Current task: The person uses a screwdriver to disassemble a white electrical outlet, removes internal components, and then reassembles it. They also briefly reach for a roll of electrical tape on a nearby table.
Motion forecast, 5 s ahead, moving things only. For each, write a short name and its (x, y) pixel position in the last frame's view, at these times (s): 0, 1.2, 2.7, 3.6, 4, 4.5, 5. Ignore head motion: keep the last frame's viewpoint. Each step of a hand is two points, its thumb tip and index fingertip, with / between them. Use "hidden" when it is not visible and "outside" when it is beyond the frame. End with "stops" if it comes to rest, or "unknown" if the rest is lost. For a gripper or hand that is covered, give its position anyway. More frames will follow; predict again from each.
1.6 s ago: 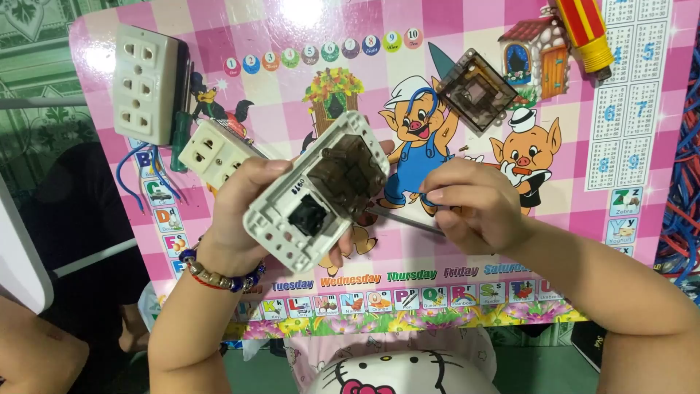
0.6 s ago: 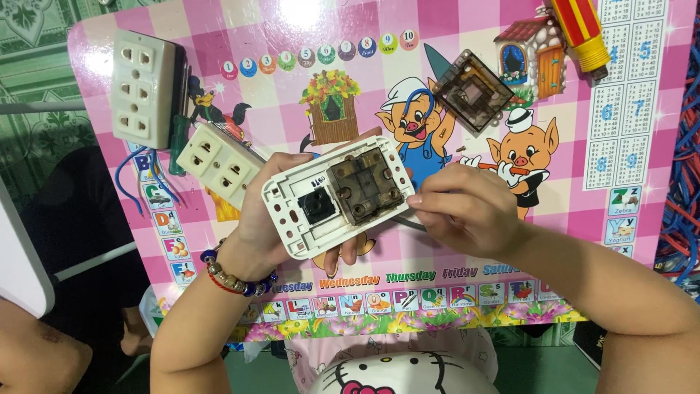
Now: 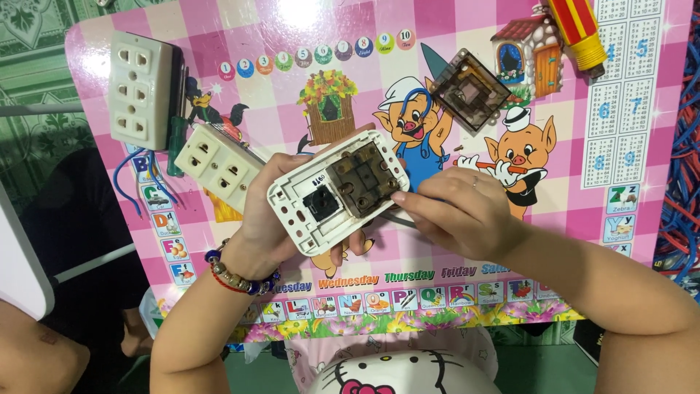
white outlet plate with brown socket module: (338, 193) (310, 168) (319, 175) (333, 180) (351, 180) (364, 184) (359, 181)
long metal screwdriver shaft: (443, 232) (454, 199) (486, 221) (511, 190) (524, 171) (518, 203) (510, 169)
left hand: (301, 161)/(372, 163) (264, 133)/(337, 145) (286, 159)/(347, 103) (313, 187)/(349, 108) (360, 223)/(343, 109) (372, 228)/(357, 117) (366, 223)/(354, 118)
right hand: (409, 209)/(400, 197) (448, 202)/(441, 131) (424, 206)/(434, 198) (446, 189)/(432, 190) (468, 170)/(480, 157) (495, 203)/(517, 193) (475, 161)/(489, 157)

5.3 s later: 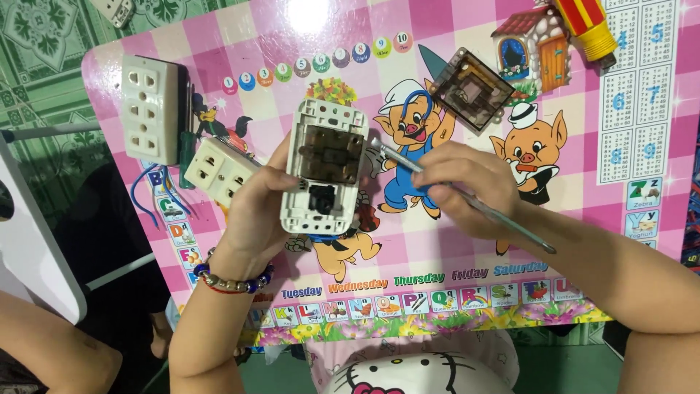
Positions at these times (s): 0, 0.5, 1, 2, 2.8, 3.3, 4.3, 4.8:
white outlet plate with brown socket module: (326, 167) (333, 187) (342, 214) (340, 213) (347, 244) (340, 178) (325, 154) (368, 200)
long metal screwdriver shaft: (460, 195) (460, 192) (450, 195) (454, 195) (453, 196) (454, 194) (458, 189) (486, 170)
left hand: (292, 187)/(337, 122) (316, 179)/(330, 141) (322, 204)/(352, 171) (324, 199)/(345, 157) (324, 214)/(366, 195) (345, 197)/(325, 145) (326, 188)/(294, 150) (343, 182)/(364, 161)
right hand: (430, 193)/(422, 181) (426, 184)/(420, 179) (421, 175)/(415, 176) (424, 174)/(418, 178) (423, 173)/(415, 177) (423, 181)/(422, 176) (421, 177)/(419, 170) (462, 160)/(460, 151)

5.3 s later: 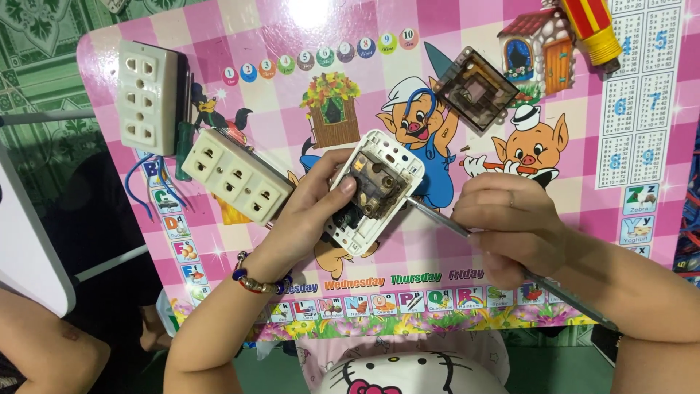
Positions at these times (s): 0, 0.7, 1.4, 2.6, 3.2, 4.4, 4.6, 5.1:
white outlet plate with brown socket module: (370, 193) (369, 189) (368, 187) (366, 193) (368, 198) (373, 170) (294, 171) (370, 218)
long metal screwdriver shaft: (509, 260) (505, 234) (500, 247) (497, 249) (513, 255) (525, 198) (516, 192) (504, 183)
left hand: (347, 180)/(366, 153) (344, 182)/(357, 152) (346, 182)/(353, 147) (341, 181)/(355, 150) (348, 190)/(363, 160) (371, 185)/(387, 183) (296, 199)/(257, 200) (344, 262)/(346, 231)
right hand: (486, 240)/(471, 242) (487, 210)/(461, 209) (482, 233)/(455, 234) (471, 221)/(454, 234) (480, 240)/(485, 244) (515, 166)/(486, 171) (505, 165)/(480, 165) (495, 159)/(480, 154)

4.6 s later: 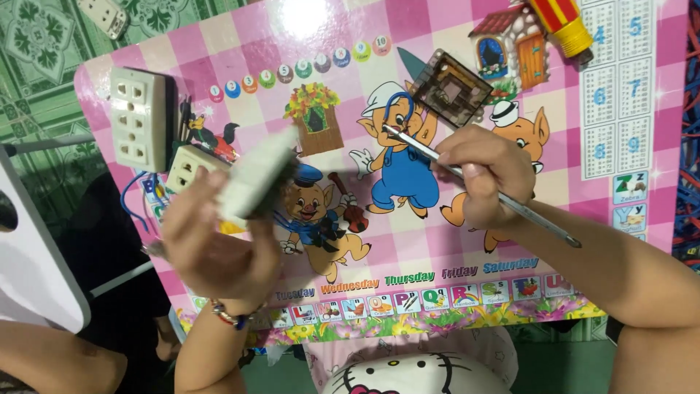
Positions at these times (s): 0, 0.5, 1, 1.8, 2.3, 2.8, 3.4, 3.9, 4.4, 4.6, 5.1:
white outlet plate with brown socket module: (260, 177) (344, 219) (350, 216) (384, 198) (381, 200) (385, 204) (380, 206) stops
long metal screwdriver shaft: (481, 186) (470, 179) (472, 175) (542, 218) (536, 226) (542, 286) (526, 277) (522, 286) (511, 289) (521, 274) (533, 261)
left hand: (267, 204)/(222, 205) (322, 263)/(322, 233) (338, 239)/(329, 246) (362, 192)/(367, 138) (360, 200)/(375, 160) (360, 198)/(380, 162) (358, 199)/(379, 161) (355, 198)/(378, 162) stops
right hand: (469, 161)/(445, 162) (460, 155)/(444, 151) (449, 166)/(420, 126) (473, 212)/(452, 200) (442, 210)/(439, 207) (425, 226)/(442, 231) (447, 244)/(449, 236) (427, 240)/(440, 241) (424, 229)/(423, 232) (431, 225)/(419, 219) (458, 225)/(443, 224)

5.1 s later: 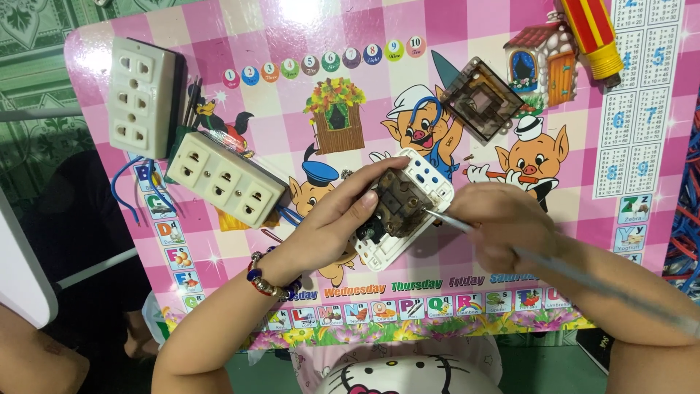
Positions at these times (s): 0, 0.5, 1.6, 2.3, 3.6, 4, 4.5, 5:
white outlet plate with brown socket module: (399, 209) (401, 207) (398, 199) (392, 195) (397, 198) stops
long metal screwdriver shaft: (560, 271) (551, 289) (554, 250) (522, 185) (545, 289) (533, 293) (489, 297) (548, 237)
left hand: (374, 195)/(402, 162) (373, 198)/(401, 164) (378, 216)/(384, 177) (362, 198)/(375, 161) (368, 191)/(389, 157) stops
right hand: (482, 231)/(468, 230) (480, 267)/(470, 254) (505, 248)/(475, 236) (505, 206)/(499, 214) (506, 277)/(490, 247) (494, 287)/(518, 272) (458, 283)/(479, 295) (526, 254)/(520, 235)

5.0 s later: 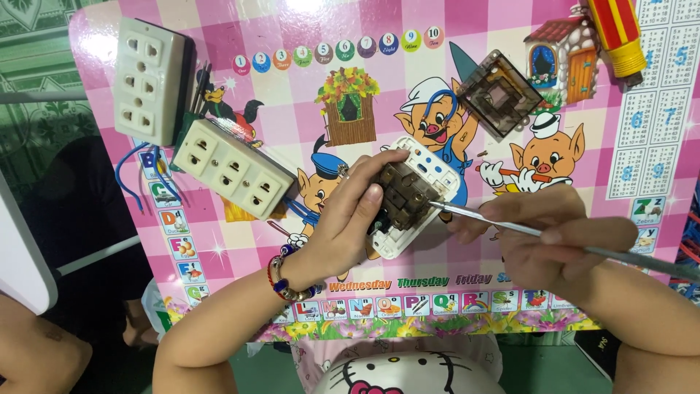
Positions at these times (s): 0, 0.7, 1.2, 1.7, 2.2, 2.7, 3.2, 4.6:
white outlet plate with brown socket module: (407, 197) (406, 196) (408, 200) (411, 200) (405, 198) (345, 157) (338, 136) (429, 231)
long metal screwdriver shaft: (563, 239) (545, 295) (494, 301) (564, 252) (573, 271) (578, 204) (576, 191) (567, 161)
left hand: (379, 187)/(404, 156) (376, 186)/(401, 156) (377, 188)/(405, 157) (379, 190)/(404, 157) (374, 188)/(399, 154) (353, 163)/(390, 184) (361, 163)/(368, 152) (381, 256)/(390, 193)
right hand: (540, 255)/(533, 236) (507, 272)/(503, 257) (471, 285)/(479, 286) (521, 253)/(544, 248) (585, 295)/(580, 271) (557, 207)/(547, 187) (550, 195)/(540, 174) (527, 171)/(522, 159)

